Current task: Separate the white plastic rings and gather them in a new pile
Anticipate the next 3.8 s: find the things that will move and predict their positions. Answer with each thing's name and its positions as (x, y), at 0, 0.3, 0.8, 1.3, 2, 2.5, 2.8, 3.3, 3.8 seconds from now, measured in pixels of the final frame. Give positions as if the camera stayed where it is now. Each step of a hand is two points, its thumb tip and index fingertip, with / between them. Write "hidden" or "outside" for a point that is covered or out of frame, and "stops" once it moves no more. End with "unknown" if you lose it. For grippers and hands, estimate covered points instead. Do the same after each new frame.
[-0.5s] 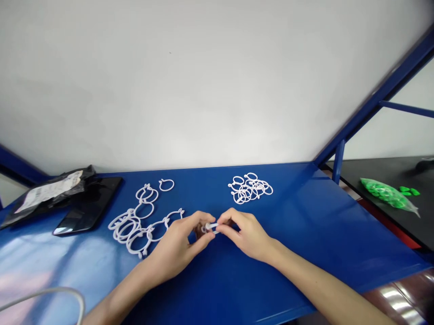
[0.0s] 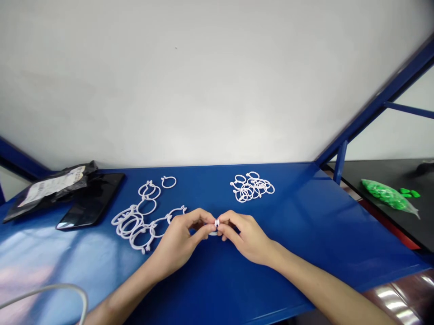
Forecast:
white plastic ring: (215, 228) (216, 232) (219, 233) (238, 200) (243, 205) stops
white plastic ring: (176, 216) (176, 216) (176, 216) (180, 210) (214, 224) (217, 229) (218, 232) (216, 241) (249, 192)
left hand: (215, 224)/(216, 229) (218, 228)/(217, 234) (215, 235)/(216, 240) (187, 209)/(189, 201) (209, 219)/(207, 222) (215, 223)/(215, 226) (215, 227)/(217, 231) (214, 236)/(215, 245) (164, 220)/(167, 217)
right hand: (219, 224)/(217, 228) (220, 228)/(216, 234) (220, 234)/(221, 242) (233, 203)/(233, 204) (217, 227)/(213, 221) (219, 225)/(215, 228) (219, 230)/(215, 232) (219, 236)/(215, 244) (245, 193)/(245, 192)

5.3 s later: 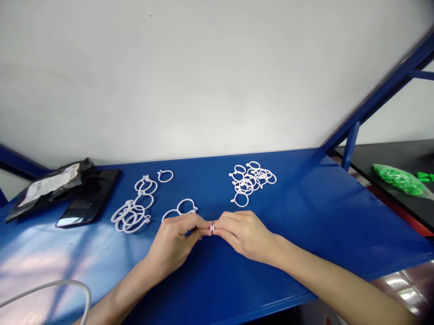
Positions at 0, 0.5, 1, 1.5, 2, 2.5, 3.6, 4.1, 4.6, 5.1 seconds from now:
white plastic ring: (187, 208) (187, 208) (202, 211) (211, 220) (212, 228) (211, 225) hidden hidden hidden hidden
white plastic ring: (171, 217) (171, 217) (171, 217) (171, 217) (171, 217) (171, 217) (215, 220) (213, 223) (213, 225) (217, 211)
left hand: (206, 224)/(211, 231) (184, 203)/(189, 200) (200, 215)/(204, 214) (209, 221)/(210, 222) (200, 226)/(208, 236) (204, 225)/(212, 229) (207, 224)/(207, 224) (209, 222)/(212, 222) (209, 227)/(213, 229) (203, 213)/(203, 205)
right hand: (215, 231)/(211, 234) (229, 198)/(228, 199) (223, 208)/(219, 198) (216, 219)/(213, 219) (213, 230)/(216, 233) (212, 227)/(214, 228) (215, 218)/(212, 215) (217, 221)/(211, 222) (216, 225)/(215, 228) (217, 215)/(217, 215)

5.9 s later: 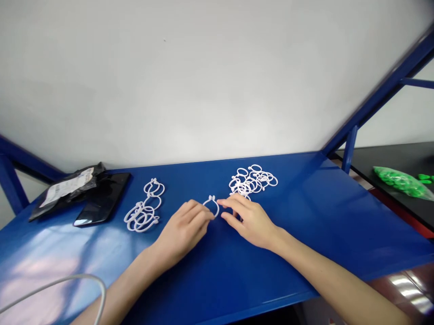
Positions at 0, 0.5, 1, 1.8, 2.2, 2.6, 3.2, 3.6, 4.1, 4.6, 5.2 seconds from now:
white plastic ring: (211, 208) (220, 210) (216, 215) (215, 220) (217, 224) (216, 228) (246, 189) hidden hidden hidden hidden
white plastic ring: (153, 202) (153, 202) (153, 202) (153, 202) (153, 202) (153, 202) (151, 203) (210, 206) (216, 219) (218, 228) (218, 231)
left hand: (207, 217)/(214, 220) (210, 219)/(213, 216) (212, 218)/(214, 218) (212, 221)/(214, 225) (211, 224)/(216, 230) (212, 229)/(217, 236) (163, 198)/(162, 193) (202, 213)/(209, 208) (212, 218)/(214, 222) (214, 225)/(215, 233) (205, 231)/(215, 241)
right hand: (223, 214)/(217, 204) (220, 214)/(222, 212) (220, 219)/(216, 218) (220, 224)/(213, 218) (220, 225)/(215, 229) (220, 226)/(217, 239) (242, 187)/(244, 182) (219, 220)/(215, 210) (220, 218)/(220, 221) (219, 224)/(218, 228) (223, 231)/(221, 239)

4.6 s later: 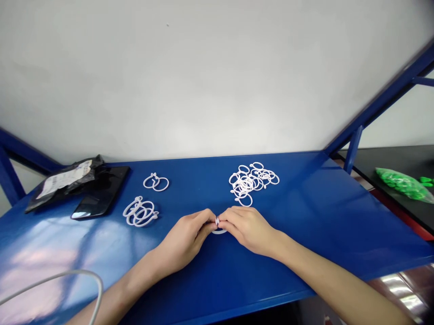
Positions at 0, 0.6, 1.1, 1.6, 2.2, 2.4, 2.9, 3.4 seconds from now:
white plastic ring: (218, 226) (219, 228) (238, 191) hidden hidden hidden hidden hidden
white plastic ring: (161, 184) (161, 184) (161, 184) (205, 199) (224, 229) (221, 222) (218, 220) (217, 226)
left hand: (215, 222)/(215, 230) (206, 228)/(215, 239) (185, 189)/(182, 183) (203, 212)/(204, 214) (220, 230)/(216, 227) (216, 220)/(216, 223) (214, 219)/(215, 223) (211, 220)/(213, 229)
right hand: (219, 221)/(218, 226) (223, 228)/(221, 236) (233, 196)/(234, 197) (229, 204)/(226, 201) (221, 218)/(213, 215) (220, 219)/(213, 211) (222, 217)/(213, 215) (219, 223)/(218, 227)

